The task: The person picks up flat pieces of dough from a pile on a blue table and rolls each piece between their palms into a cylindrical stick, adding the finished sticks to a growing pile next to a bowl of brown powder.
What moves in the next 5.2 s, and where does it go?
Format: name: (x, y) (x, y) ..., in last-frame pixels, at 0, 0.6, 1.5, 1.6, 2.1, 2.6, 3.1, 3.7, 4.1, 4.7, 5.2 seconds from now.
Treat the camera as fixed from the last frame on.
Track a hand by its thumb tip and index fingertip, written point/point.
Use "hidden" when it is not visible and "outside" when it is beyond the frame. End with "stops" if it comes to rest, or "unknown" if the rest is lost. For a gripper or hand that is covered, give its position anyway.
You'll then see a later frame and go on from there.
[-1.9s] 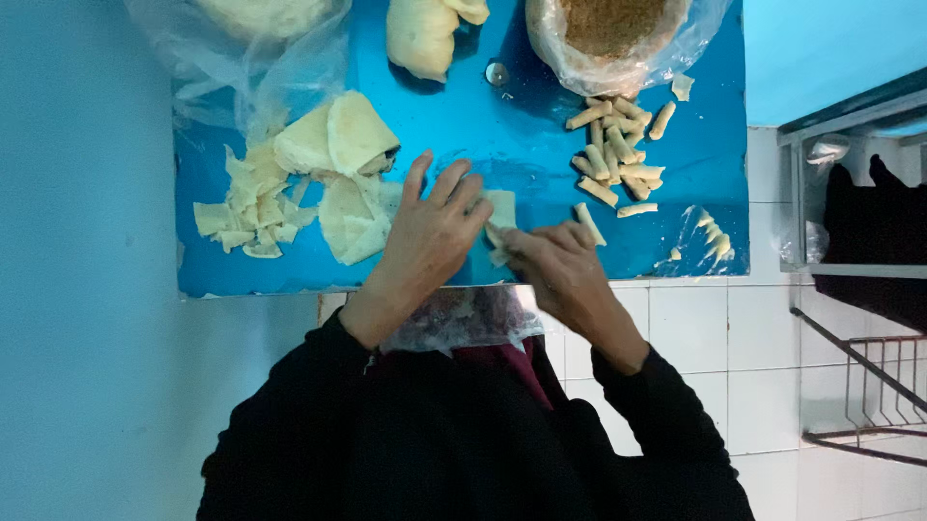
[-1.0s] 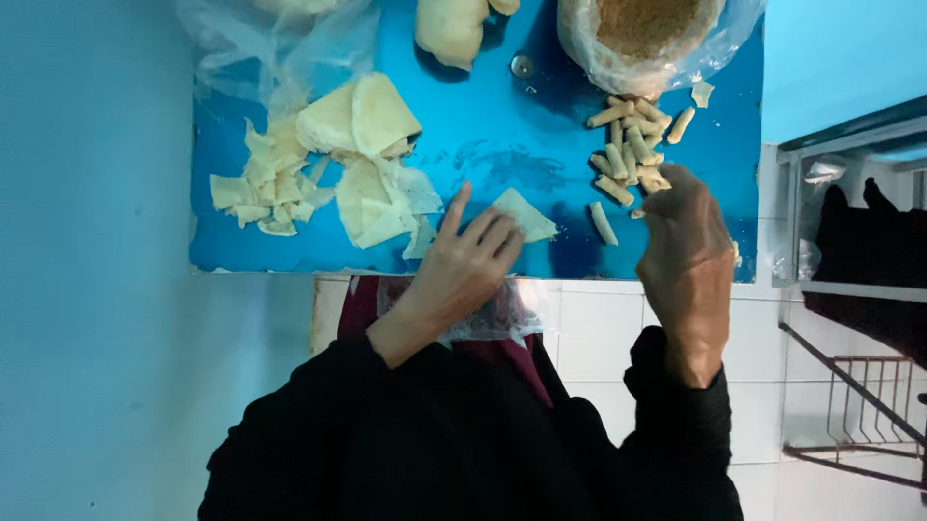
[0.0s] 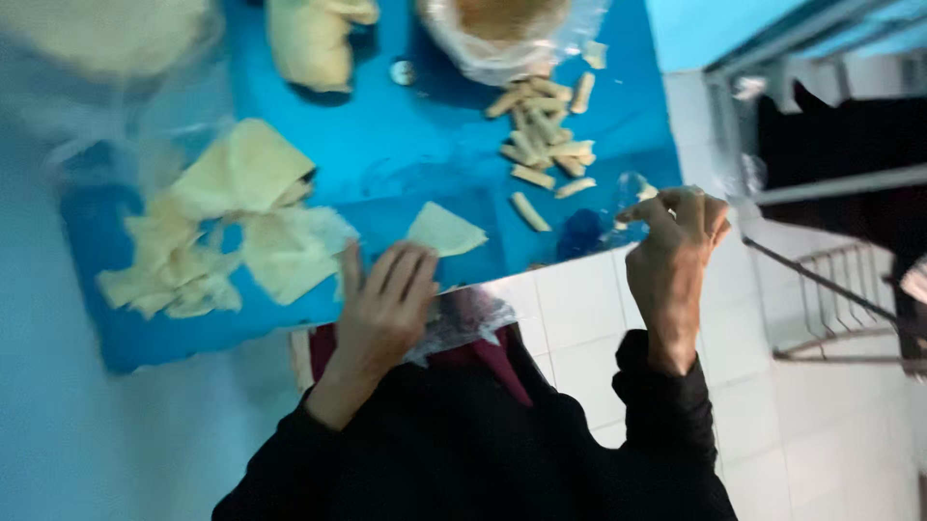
left hand: (432, 283)/(429, 251) (446, 279)/(440, 250) (430, 280)/(430, 254) (432, 278)/(432, 252) (448, 273)/(442, 247) (440, 272)/(435, 244) (423, 256)/(407, 233) (426, 249)/(410, 244) (422, 244)/(413, 243) (424, 263)/(437, 228) (437, 250)/(444, 240)
right hand: (651, 232)/(616, 214) (484, 210)/(454, 182) (662, 234)/(629, 229) (640, 210)/(604, 203) (492, 209)/(466, 186) (577, 90)/(539, 68) outside (455, 238)/(443, 215) (489, 230)/(480, 186) (487, 234)/(476, 181) (473, 252)/(453, 213)

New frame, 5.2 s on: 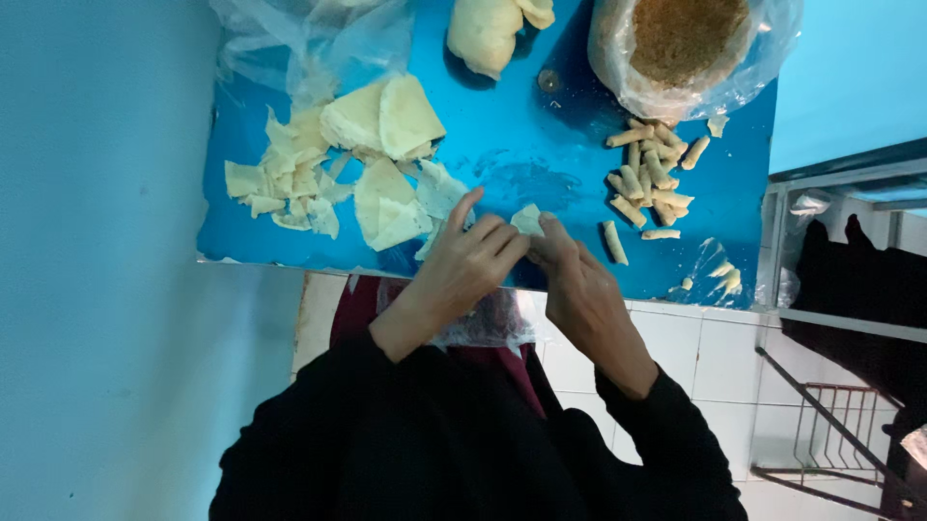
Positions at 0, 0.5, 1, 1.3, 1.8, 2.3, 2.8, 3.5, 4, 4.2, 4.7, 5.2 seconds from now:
thin pale dough wrapper: (529, 226) (524, 220) (526, 226) (528, 217) (528, 204) (566, 177) (607, 148) stops
thin pale dough wrapper: (390, 205) (390, 205) (390, 205) (390, 205) (390, 205) (396, 203) (427, 216) (505, 246) (526, 241) (525, 237) (523, 227) (520, 228)
left hand: (505, 250)/(515, 244) (506, 241)/(511, 240) (504, 226)/(506, 231) (503, 230)/(508, 224) (525, 237)/(513, 189) (398, 214)/(379, 200) (416, 191)/(413, 184) (492, 218)/(492, 196) (533, 211)/(541, 182) (553, 226)/(583, 195) (498, 281)/(518, 249) (503, 287)/(523, 259)
right hand: (543, 263)/(545, 220) (531, 238)/(538, 178) (542, 229)/(556, 166) (538, 239)/(551, 195) (544, 240)/(550, 189) (675, 217)/(692, 178) (576, 229)/(601, 192) (523, 249)/(557, 191) (536, 264)/(573, 197) (591, 266)/(649, 213) (571, 246)/(525, 210) (565, 228)/(526, 201)

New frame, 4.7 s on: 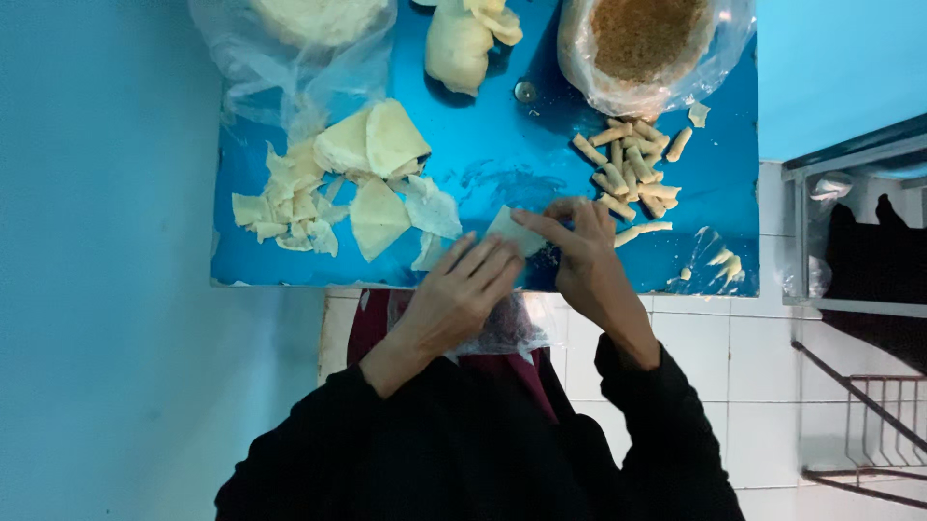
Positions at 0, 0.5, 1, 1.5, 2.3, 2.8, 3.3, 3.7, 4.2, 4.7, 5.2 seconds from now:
left hand: (498, 286)/(514, 254) (504, 292)/(522, 263) (507, 296)/(519, 261) (505, 300)/(516, 265) (489, 248)/(476, 244) (486, 247)/(475, 248) (486, 262)/(505, 246) (498, 261)/(513, 248) (500, 238)/(503, 240) (504, 231)/(508, 226) (495, 245)/(499, 243)
right hand: (567, 247)/(516, 215) (558, 230)/(517, 206) (544, 235)/(517, 209) (594, 38)/outside (535, 224)/(547, 177) (532, 246)/(529, 211) (553, 243)/(548, 191) (547, 261)/(535, 205) (523, 234)/(508, 174) (530, 226)/(520, 178) (528, 242)/(528, 213)

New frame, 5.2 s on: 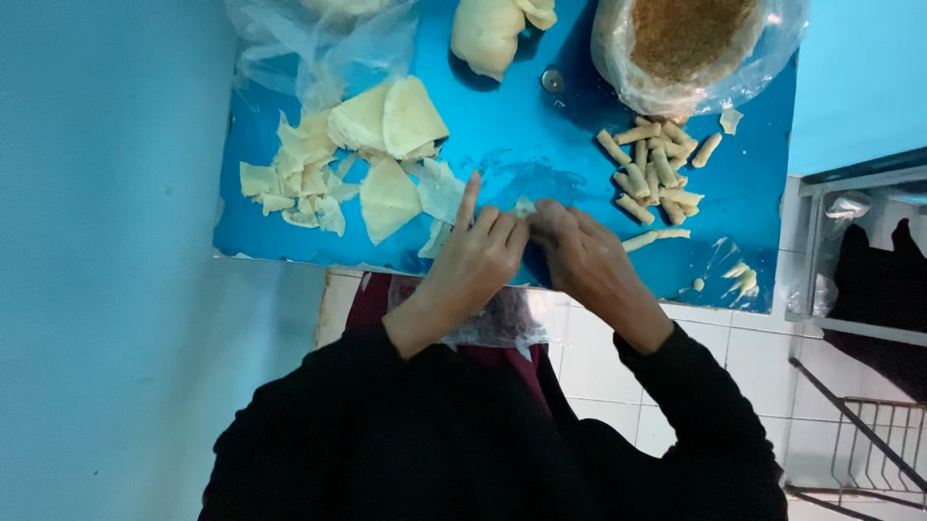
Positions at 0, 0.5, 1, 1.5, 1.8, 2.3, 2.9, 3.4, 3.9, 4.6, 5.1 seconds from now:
translucent whitish dough wrapper: (440, 190) (440, 190) (440, 190) (440, 190) (444, 198) (501, 219) (533, 230) (536, 225) (523, 239) (521, 230) (521, 230)
left hand: (505, 238)/(509, 236) (503, 221)/(508, 217) (508, 243)/(504, 239) (435, 206)/(426, 169) (442, 188)/(436, 187) (495, 203)/(497, 175) (517, 216)/(511, 171) (485, 215)/(521, 203) (509, 226)/(524, 212) (486, 279)/(487, 238) (494, 292)/(496, 242)
right hand: (540, 238)/(543, 208) (539, 221)/(540, 181) (546, 235)/(547, 197) (542, 217)/(540, 171) (626, 182)/(628, 130) (525, 222)/(549, 168) (550, 221)/(583, 184) (535, 248)/(572, 199) (547, 240)/(589, 182) (735, 323)/(729, 269) (719, 309)/(692, 273)

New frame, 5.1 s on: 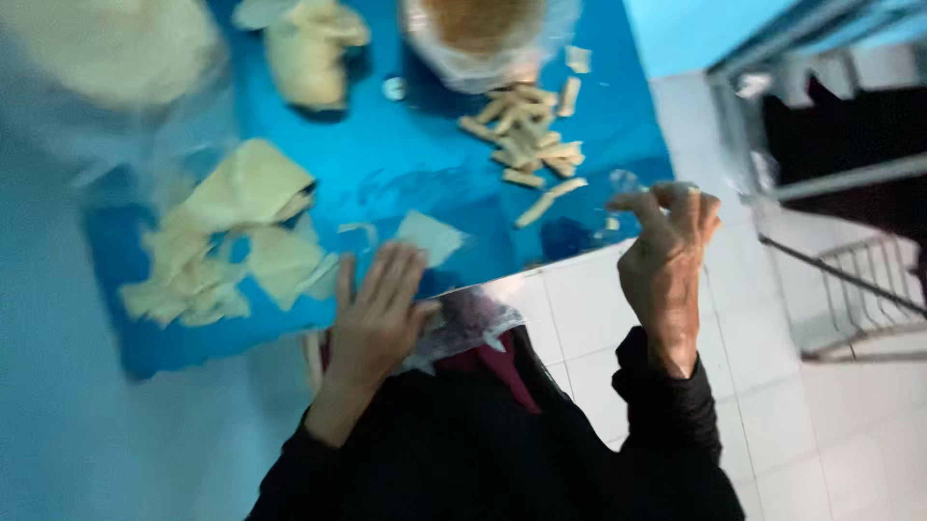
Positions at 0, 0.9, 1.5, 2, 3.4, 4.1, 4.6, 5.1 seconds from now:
translucent whitish dough wrapper: (432, 237) (432, 237) (432, 237) (432, 237) (430, 237) (431, 232) (420, 221) (430, 224)
left hand: (436, 302)/(417, 254) (449, 294)/(432, 248) (418, 278)/(404, 252) (399, 267)/(391, 251) (413, 254)/(403, 250) (424, 269)/(431, 246) (424, 255)/(422, 231) (418, 226)/(421, 220)
right hand: (641, 235)/(603, 212) (531, 160)/(494, 154) (475, 13)/outside (477, 6)/outside (475, 233)/(462, 203) (463, 258)/(446, 212) (441, 227)/(421, 178) (443, 219)/(425, 171)

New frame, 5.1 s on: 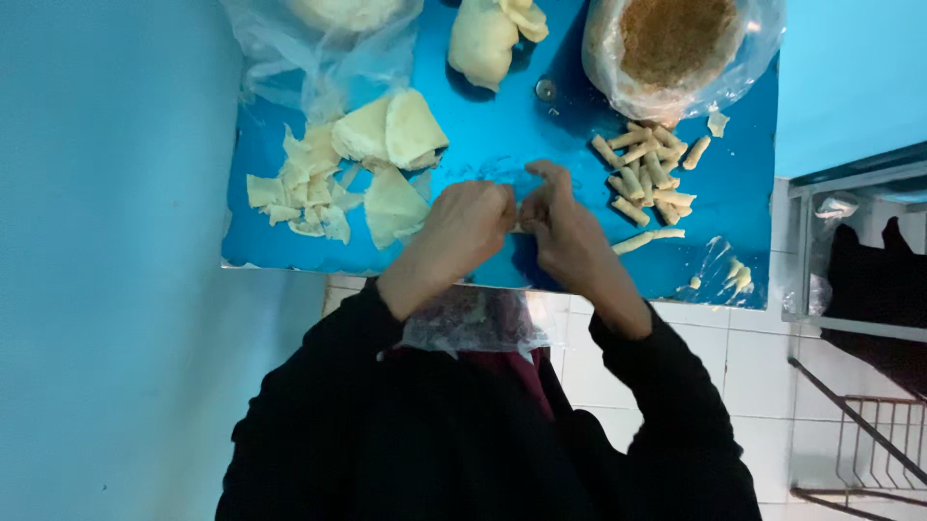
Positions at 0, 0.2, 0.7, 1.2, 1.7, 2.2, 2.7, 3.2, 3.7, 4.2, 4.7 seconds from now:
thin pale dough wrapper: (391, 205) (391, 205) (391, 205) (404, 207) (465, 208) (499, 233) (521, 225) (526, 235) stops
torn translucent dough wrapper: hidden hidden hidden hidden (453, 233) (477, 232) (425, 218) (432, 200) stops
left hand: (502, 222)/(506, 217) (498, 237)/(510, 215) (505, 265)/(503, 224) (396, 207)/(377, 195) (444, 214)/(437, 203) (500, 241)/(477, 199) (421, 217)/(423, 194) (493, 265)/(497, 244) (497, 288)/(502, 262) stops
right hand: (531, 222)/(535, 173) (535, 238)/(530, 193) (545, 254)/(535, 218) (533, 211)/(550, 158) (467, 255)/(500, 196) (519, 234)/(545, 191) (562, 227)/(550, 201) (728, 304)/(719, 257) (718, 299)/(692, 272) (568, 228)/(547, 199) (689, 121)/(669, 116)

